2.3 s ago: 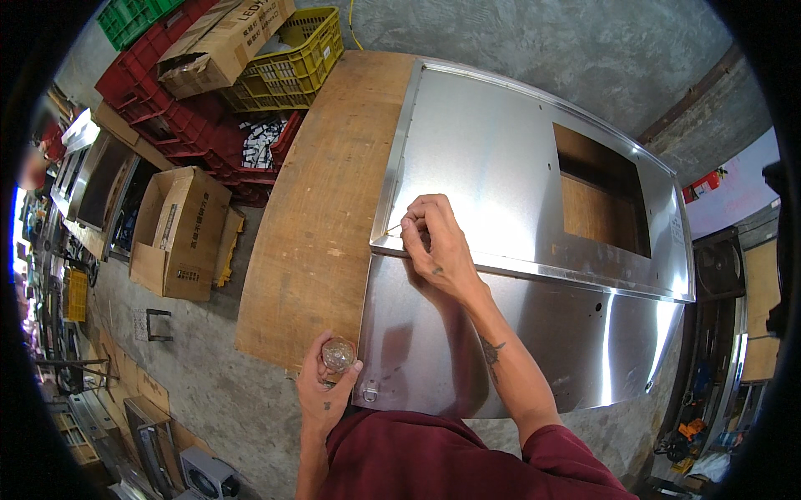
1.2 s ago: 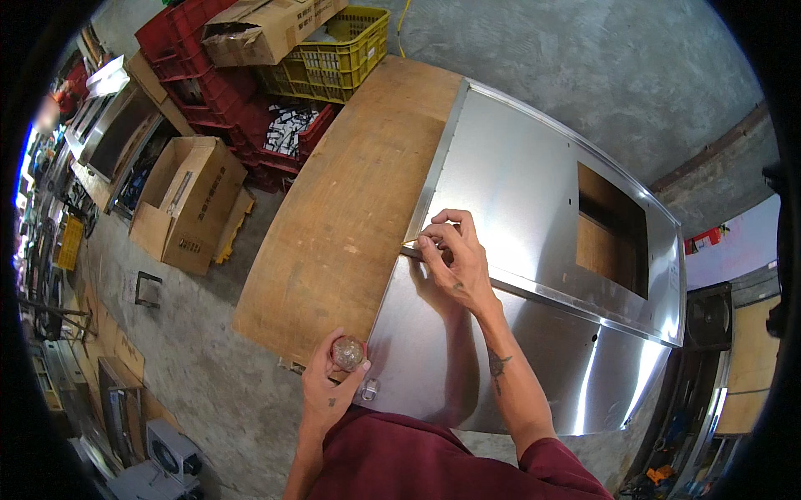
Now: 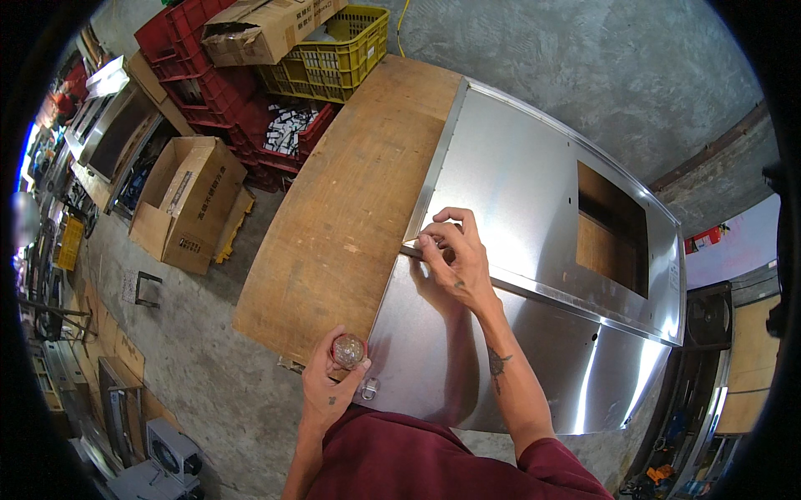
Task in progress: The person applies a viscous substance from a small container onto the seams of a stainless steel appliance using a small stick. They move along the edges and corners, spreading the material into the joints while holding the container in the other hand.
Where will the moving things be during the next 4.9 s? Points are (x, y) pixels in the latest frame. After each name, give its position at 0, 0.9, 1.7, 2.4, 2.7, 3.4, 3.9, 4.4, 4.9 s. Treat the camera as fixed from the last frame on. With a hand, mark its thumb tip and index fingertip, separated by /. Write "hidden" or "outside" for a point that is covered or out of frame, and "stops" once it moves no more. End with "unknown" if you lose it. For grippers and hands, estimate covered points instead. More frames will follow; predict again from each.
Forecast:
small round clear container: (348, 351) (363, 342) (363, 334) (356, 319) stops
thin applicator stick: (413, 241) (371, 337) (443, 222) (426, 232) (426, 234) (423, 235) (425, 236) (424, 236) (437, 229)
left hand: (364, 363)/(341, 329) (377, 357)/(356, 314) (379, 349)/(357, 312) (374, 332)/(350, 298) stops
right hand: (422, 242)/(425, 234) (384, 348)/(379, 337) (456, 221)/(457, 218) (434, 233)/(436, 228) (432, 235)/(435, 227) (430, 234)/(432, 229) (430, 236)/(432, 230) (430, 236)/(432, 229) (444, 231)/(445, 224)

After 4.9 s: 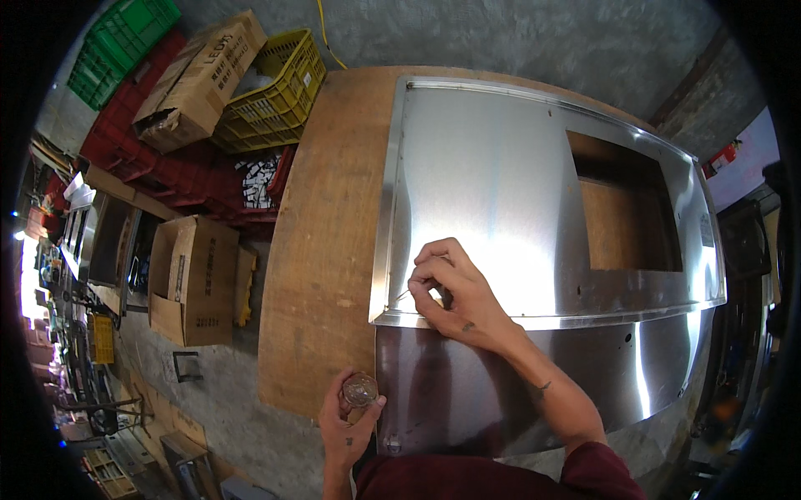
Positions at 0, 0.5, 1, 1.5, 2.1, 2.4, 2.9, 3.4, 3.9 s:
thin applicator stick: (403, 294) (383, 381) (378, 381) (411, 252) (397, 266) (397, 265) (397, 265) (397, 264) (402, 258)
left hand: (381, 400)/(349, 370) (389, 394)/(357, 354) (392, 396)/(360, 358) (384, 394)/(352, 359) (375, 403)/(342, 371) stops
right hand: (411, 294)/(412, 284) (395, 391)/(393, 374) (392, 393)/(388, 378) (425, 247)/(430, 239) (405, 251)/(410, 248) (404, 251)/(410, 248) (405, 252)/(409, 249) (403, 253)/(409, 251) (410, 242)/(414, 240)

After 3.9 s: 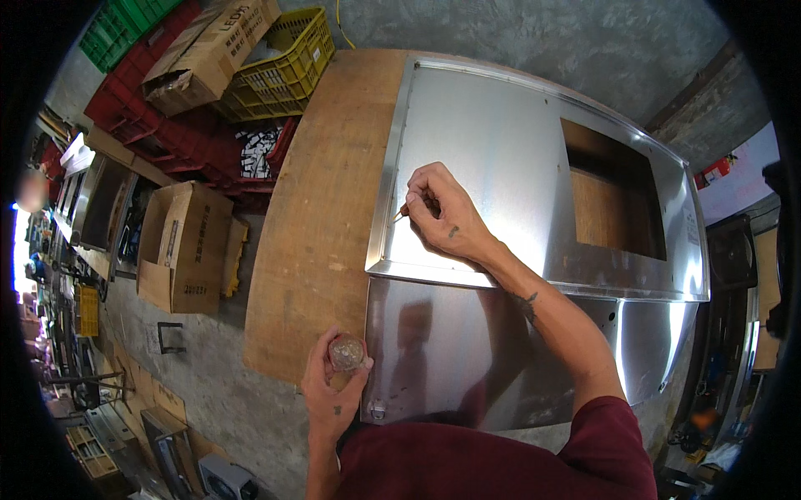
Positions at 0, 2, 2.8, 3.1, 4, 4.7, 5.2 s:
thin applicator stick: (400, 214) (400, 192) (374, 289) (359, 351) (422, 137) (404, 161) (404, 163)
right hand: (409, 199)/(413, 198) (406, 184)/(409, 183) (416, 244)/(418, 237) (373, 362)/(368, 348) (433, 132)/(437, 132) (414, 147)/(421, 148) (411, 149)/(418, 150)

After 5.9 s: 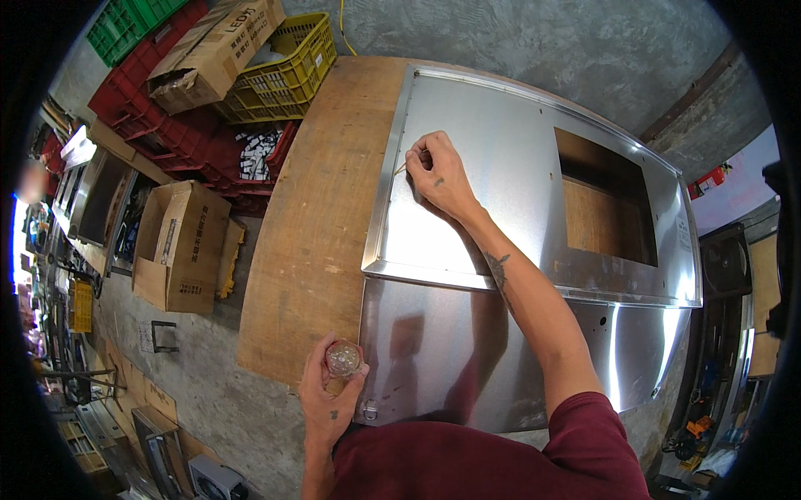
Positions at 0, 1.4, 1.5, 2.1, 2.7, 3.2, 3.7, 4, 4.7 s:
small round clear container: (343, 359) (341, 361) (339, 360) (327, 357) (312, 354) (317, 352) (325, 347) (320, 358) (317, 365)
thin applicator stick: (400, 167) (420, 159) (411, 178) (325, 347) (320, 342) (334, 337) (341, 348) (319, 360) (311, 362)
left hand: (362, 369)/(330, 335) (359, 372)/(327, 338) (358, 372)/(325, 338) (348, 370)/(309, 334) (332, 368)/(290, 333) (339, 366)/(296, 326) (345, 366)/(303, 326) (344, 371)/(305, 336) (342, 377)/(299, 339)
right hand: (408, 155)/(415, 157) (431, 153)/(434, 155) (425, 175)/(428, 176) (347, 341)/(339, 336) (338, 335)/(342, 334) (354, 329)/(358, 330) (358, 343)/(362, 344) (343, 364)/(333, 352) (332, 370)/(323, 356)

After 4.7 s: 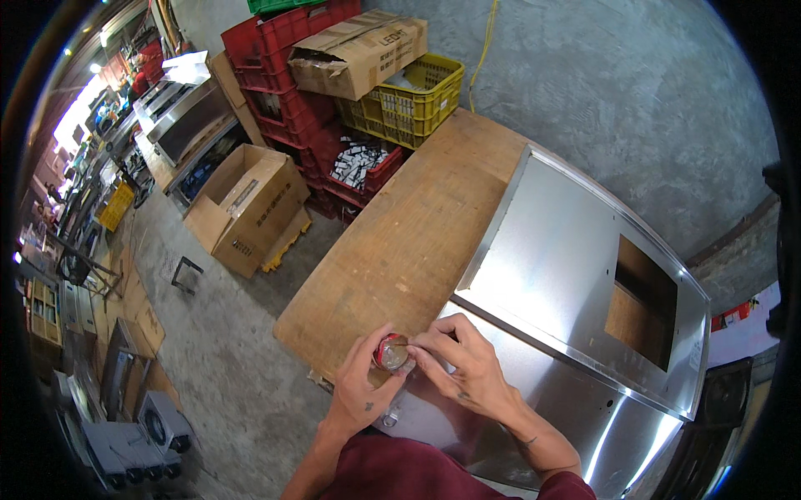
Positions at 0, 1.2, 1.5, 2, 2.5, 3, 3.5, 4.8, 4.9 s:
small round clear container: (392, 352) (374, 355) (374, 355) (375, 356) (376, 358) (386, 352) (393, 346) (373, 352) (370, 355)
thin applicator stick: (403, 344) (511, 210) (511, 210) (512, 210) (508, 209) (487, 248) (446, 315) (520, 216) (523, 210)
left hand: (406, 370)/(388, 325) (390, 369)/(369, 333) (390, 370)/(367, 331) (391, 370)/(368, 331) (394, 371)/(374, 334) (400, 369)/(377, 328) (406, 365)/(383, 322) (393, 368)/(370, 329) (391, 369)/(367, 330)
right hand: (417, 356)/(417, 342) (521, 205)/(524, 208) (521, 205)/(524, 208) (521, 205)/(523, 208) (521, 205)/(524, 206) (561, 214)/(555, 214) (468, 303)/(467, 307) (502, 251)/(505, 250) (535, 211)/(535, 213)

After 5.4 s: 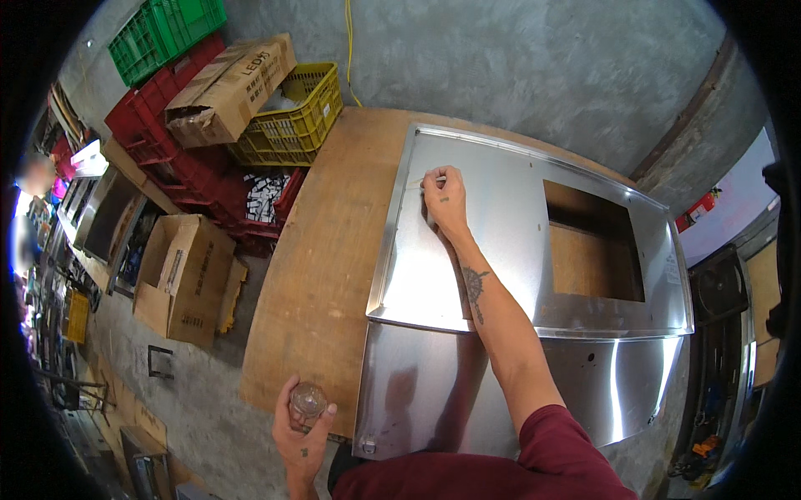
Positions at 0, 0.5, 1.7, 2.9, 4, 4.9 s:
small round clear container: (308, 401) (315, 397) (316, 396) (318, 396) (320, 396) (325, 393)
thin applicator stick: (417, 181) (415, 182) (418, 180) (417, 166) (418, 165) (321, 389)
right hand: (426, 174)/(430, 177) (422, 175)/(427, 176) (426, 172)/(430, 173) (424, 159)/(429, 159) (423, 159)/(428, 160) (338, 393)/(328, 381)

